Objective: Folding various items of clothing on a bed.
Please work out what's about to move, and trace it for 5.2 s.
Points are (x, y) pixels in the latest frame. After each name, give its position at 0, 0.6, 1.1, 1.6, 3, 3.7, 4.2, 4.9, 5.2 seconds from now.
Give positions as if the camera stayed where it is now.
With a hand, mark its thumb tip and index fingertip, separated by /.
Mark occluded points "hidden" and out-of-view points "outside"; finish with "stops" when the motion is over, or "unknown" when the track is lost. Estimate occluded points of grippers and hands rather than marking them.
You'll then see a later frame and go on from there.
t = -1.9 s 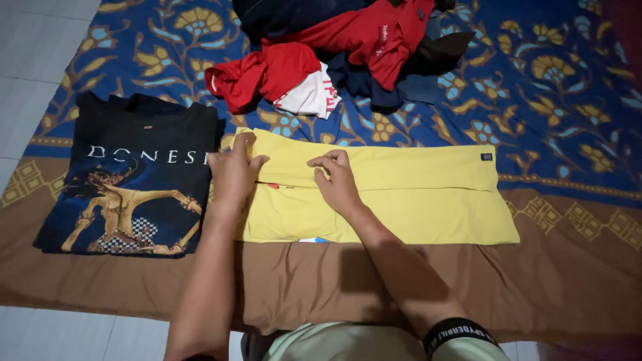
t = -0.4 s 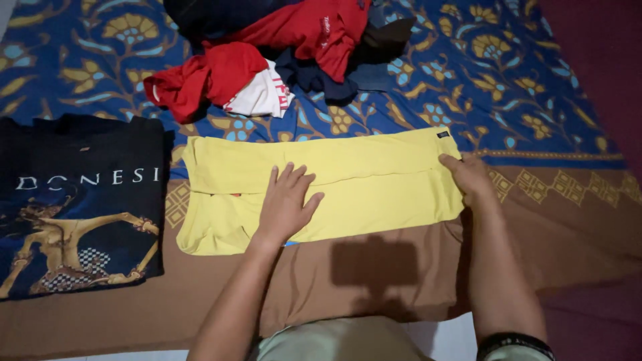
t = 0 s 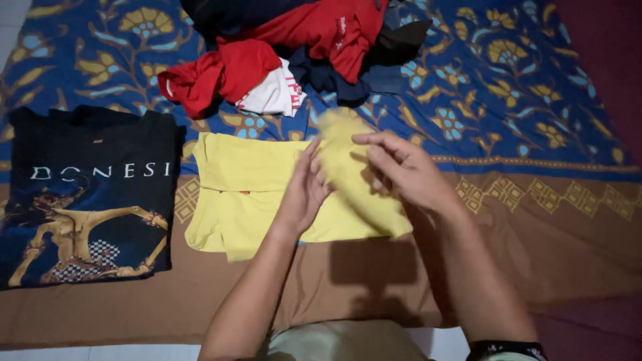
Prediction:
yellow T-shirt: (306, 191) (297, 195) (298, 194) (299, 194) (272, 185) stops
left hand: (305, 154)/(321, 138) (288, 153)/(296, 144) (299, 174)/(297, 166) (310, 174)/(292, 155) (231, 166)/(231, 147) (244, 196)/(229, 164) (255, 221)/(247, 174) (200, 233)/(203, 214) (203, 240)/(205, 228)
right hand: (375, 146)/(365, 136) (385, 144)/(375, 134) (363, 157)/(366, 142) (370, 151)/(367, 140) (308, 222)/(310, 216) (323, 184)/(325, 184) (326, 183)/(326, 182) (312, 228)/(309, 215) (325, 229)/(315, 224)

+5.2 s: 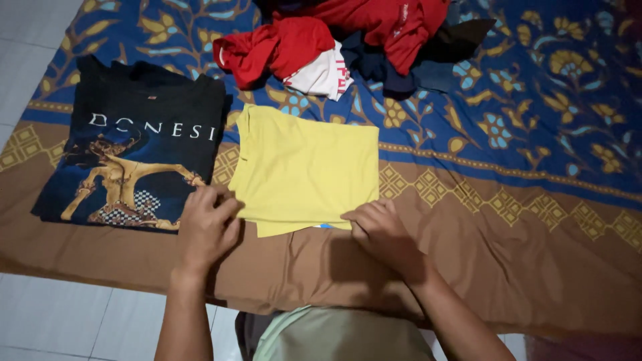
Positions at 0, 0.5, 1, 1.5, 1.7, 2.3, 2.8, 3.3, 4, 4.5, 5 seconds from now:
yellow T-shirt: (307, 170) (307, 172) (308, 171) (304, 182) (302, 178) (297, 170) (300, 173) (309, 168) (364, 180) (361, 187) (351, 187)
left hand: (236, 215)/(240, 203) (264, 161)/(247, 162) (255, 171)/(243, 162) (256, 218)/(263, 205) (250, 218)/(257, 204) (241, 202)/(228, 202) (229, 199)/(221, 201) (252, 183)/(242, 173) (292, 194)/(279, 167) (349, 203)/(344, 179) (411, 183)/(408, 169)
right hand: (355, 222)/(346, 216) (353, 174)/(382, 151) (355, 170)/(380, 147) (266, 129)/(273, 111) (265, 121)/(270, 115) (272, 117)/(276, 94) (326, 159)/(336, 132) (268, 215)/(274, 155) (500, 188)/(498, 179) (491, 200)/(488, 198) (495, 201)/(494, 197)

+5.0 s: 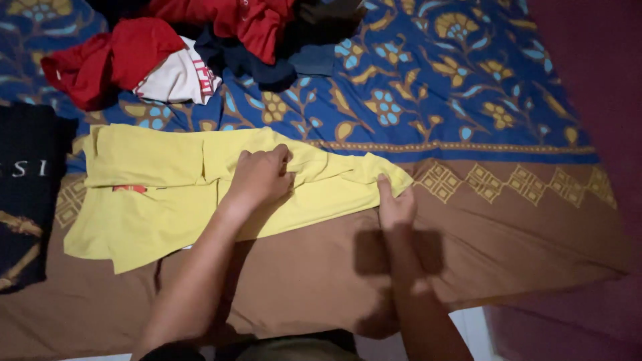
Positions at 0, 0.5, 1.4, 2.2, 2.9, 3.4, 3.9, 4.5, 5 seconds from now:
yellow T-shirt: (231, 191) (245, 179) (244, 173) (246, 180) (249, 184) (244, 185) (255, 189) stops
left hand: (291, 175)/(287, 161) (354, 106)/(349, 92) (256, 233)/(258, 214) (269, 192)/(274, 177) (265, 170)/(263, 161) (268, 171)/(264, 169) (278, 173)/(274, 144) (190, 230)/(168, 188) (110, 219)/(107, 200)
right hand: (383, 177)/(385, 172) (400, 192)/(402, 190) (391, 184)/(404, 178) (374, 151)/(375, 136) (376, 139)/(377, 134) (380, 163)/(382, 154) (348, 149)/(369, 125) (384, 162)/(406, 153) (285, 194)/(292, 174)

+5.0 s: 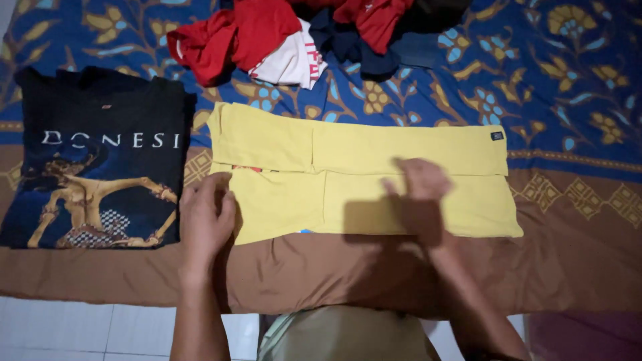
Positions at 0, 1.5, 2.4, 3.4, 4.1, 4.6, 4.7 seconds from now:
yellow T-shirt: (361, 178) (351, 179) (337, 178) (303, 175) (279, 171) (272, 176) (274, 177)
left hand: (230, 194)/(227, 176) (219, 177)/(206, 173) (327, 187)/(317, 149) (336, 148)/(351, 144) (231, 146)/(230, 129) (271, 159)/(256, 132) (261, 159)/(243, 131)
right hand: (386, 184)/(397, 165) (274, 231)/(267, 191) (472, 161)/(505, 163) (418, 142)/(419, 126) (384, 150)/(396, 127) (288, 165)/(290, 135) (296, 163)/(303, 129)

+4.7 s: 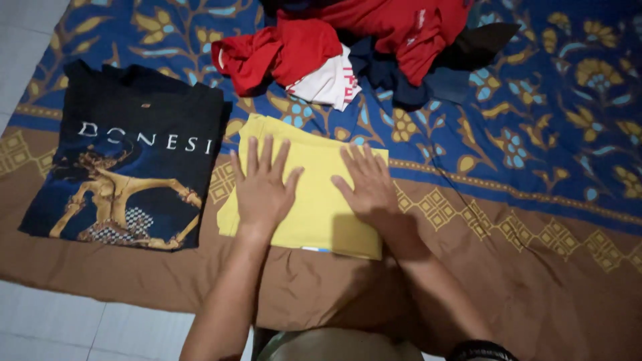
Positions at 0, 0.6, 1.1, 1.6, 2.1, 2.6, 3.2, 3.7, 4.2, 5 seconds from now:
yellow T-shirt: (309, 191) (312, 183) (311, 183) (312, 179) (312, 179) (303, 198) (314, 215) (303, 192) (186, 176) (145, 173)
left hand: (300, 171)/(286, 141) (257, 143)/(248, 122) (257, 141)/(249, 144) (314, 166)/(306, 138) (328, 190)/(316, 161) (340, 170)/(351, 145) (286, 183)/(301, 168) (235, 170)/(256, 153) (88, 151)/(142, 125) (86, 196)/(81, 170)
right hand: (333, 180)/(344, 146) (364, 158)/(385, 131) (372, 155)/(388, 135) (332, 217)/(349, 176) (366, 173)/(363, 151) (280, 295)/(241, 243) (342, 180)/(338, 147) (376, 182)/(349, 172) (256, 150)/(243, 134) (214, 141)/(219, 126)

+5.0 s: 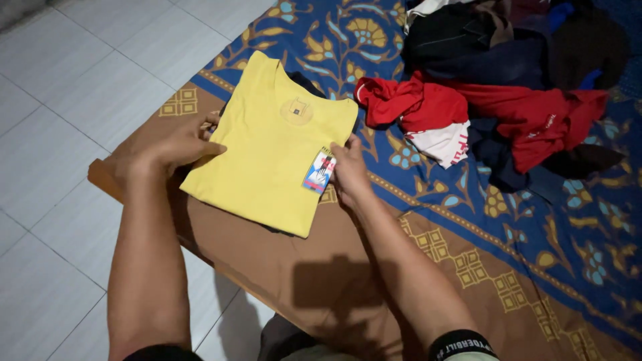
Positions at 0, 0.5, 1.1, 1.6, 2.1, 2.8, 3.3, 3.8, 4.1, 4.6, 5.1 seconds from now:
red polo shirt: (537, 118) (537, 118) (537, 100) (518, 158) (468, 208) (495, 235) outside (603, 247) outside outside outside
left hand: (225, 149)/(226, 128) (240, 134)/(240, 100) (391, 211)/(396, 181) (392, 203)/(398, 171) (420, 226)/(443, 186) (440, 244)/(454, 205) (519, 266)/(529, 224) (611, 200)/(624, 181) outside (573, 89)/(549, 93) (625, 227)/outside
right hand: (331, 145)/(336, 135) (357, 152)/(371, 134) (508, 126)/(552, 103) (458, 199)/(475, 198) (472, 221)/(494, 213) (496, 245)/(497, 224) outside (510, 265)/(510, 226) outside outside outside

